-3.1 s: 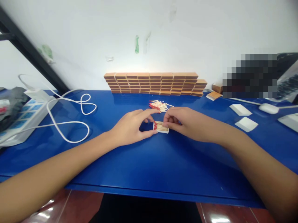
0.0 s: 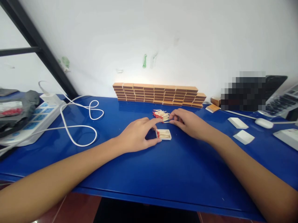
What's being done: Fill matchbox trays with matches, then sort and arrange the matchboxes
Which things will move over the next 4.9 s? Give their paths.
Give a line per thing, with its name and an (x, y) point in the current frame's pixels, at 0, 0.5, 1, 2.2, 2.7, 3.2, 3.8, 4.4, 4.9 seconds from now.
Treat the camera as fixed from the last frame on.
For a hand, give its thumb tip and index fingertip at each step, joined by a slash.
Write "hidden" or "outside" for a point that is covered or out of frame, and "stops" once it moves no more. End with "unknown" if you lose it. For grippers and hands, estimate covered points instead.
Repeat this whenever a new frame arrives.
red-tipped match: (166, 122) (166, 123) (162, 131) hidden hidden hidden hidden hidden hidden
red-tipped match: hidden hidden hidden (168, 124) (168, 125) (162, 131) hidden hidden hidden
right hand: (170, 121)/(170, 121) (171, 121)/(171, 124) (166, 131)/(167, 134) (170, 122)/(172, 125) (171, 124)/(173, 127) (162, 131)/(166, 134) (170, 122)/(170, 125) stops

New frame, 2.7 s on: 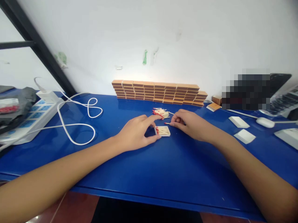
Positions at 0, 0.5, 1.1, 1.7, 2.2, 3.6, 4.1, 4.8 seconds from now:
red-tipped match: (168, 123) (162, 130) hidden hidden hidden hidden hidden hidden
small bunch of red-tipped matches: hidden hidden (168, 121) (168, 123) (167, 123) (163, 130) hidden hidden
right hand: (171, 122)/(174, 125) (162, 129)/(167, 132) (170, 120)/(170, 123) (171, 122)/(173, 125) (170, 122)/(172, 124) (162, 127)/(168, 131) (171, 119)/(172, 122) (171, 119)/(171, 122)

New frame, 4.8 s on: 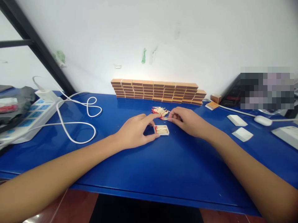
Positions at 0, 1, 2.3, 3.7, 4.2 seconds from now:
red-tipped match: (165, 118) (161, 128) hidden hidden hidden
left hand: (158, 136)/(162, 118) (158, 136)/(162, 118) (157, 134)/(160, 117) (158, 134)/(160, 129) (158, 134)/(160, 123)
right hand: (170, 118)/(170, 121) (164, 126)/(166, 131) (163, 128)/(166, 131) (163, 127)/(167, 130) (164, 125)/(168, 128)

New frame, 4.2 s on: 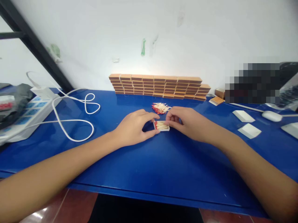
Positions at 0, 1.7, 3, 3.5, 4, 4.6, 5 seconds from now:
white matchbox tray filled with matches: (161, 126) (159, 119) (156, 110) stops
orange matchbox sleeve: (216, 100) (212, 105) (178, 109) (176, 105) (175, 103) (177, 103) (173, 103)
left hand: (158, 131)/(160, 120) (156, 125)/(155, 118) (154, 115)/(152, 108) (155, 116)/(153, 107) (154, 115)/(155, 105) (156, 116)/(156, 105) (155, 117)/(156, 106)
right hand: (165, 121)/(169, 125) (202, 106)/(210, 97) (170, 115)/(168, 108) (170, 112)/(166, 106) (170, 112)/(166, 102) (171, 109)/(167, 102) (171, 108)/(167, 103)

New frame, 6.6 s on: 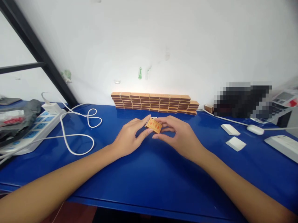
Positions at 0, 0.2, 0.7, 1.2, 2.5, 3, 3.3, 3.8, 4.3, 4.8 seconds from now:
orange matchbox sleeve: (154, 125) (154, 130) (153, 131) (202, 99) (195, 101) stops
white matchbox tray: (230, 129) (230, 129) (230, 129) hidden hidden (164, 134) (155, 142) (156, 142) (157, 142) (156, 139)
left hand: (150, 130)/(153, 116) (156, 135)/(159, 123) (155, 133)/(160, 131) (152, 134)/(155, 124) (151, 135)/(155, 130) (155, 142)/(155, 129) (157, 152)/(156, 138) (154, 148)/(155, 140) (154, 147)/(156, 140) (154, 144)/(154, 137)
right hand: (154, 136)/(152, 121) (150, 144)/(151, 125) (150, 143)/(151, 123) (200, 101)/(205, 96) unknown

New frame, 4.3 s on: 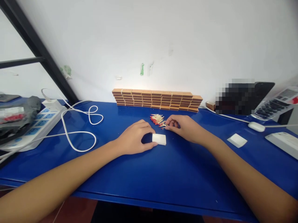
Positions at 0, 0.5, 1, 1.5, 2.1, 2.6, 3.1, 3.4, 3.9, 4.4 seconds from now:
red-tipped match: (164, 128) (164, 127) (160, 133) hidden hidden hidden hidden hidden hidden hidden
red-tipped match: hidden hidden hidden (167, 129) (159, 136) hidden hidden hidden hidden hidden
red-tipped match: hidden hidden hidden hidden hidden (164, 127) (165, 126) (165, 128) (158, 136) hidden
right hand: (166, 127)/(167, 128) (169, 126)/(169, 129) (162, 132)/(162, 134) (169, 129)/(174, 133) (164, 135)/(166, 139) (168, 126)/(169, 128) (169, 126)/(168, 126) (170, 126)/(170, 129) (162, 132)/(162, 134) (168, 124)/(169, 127)

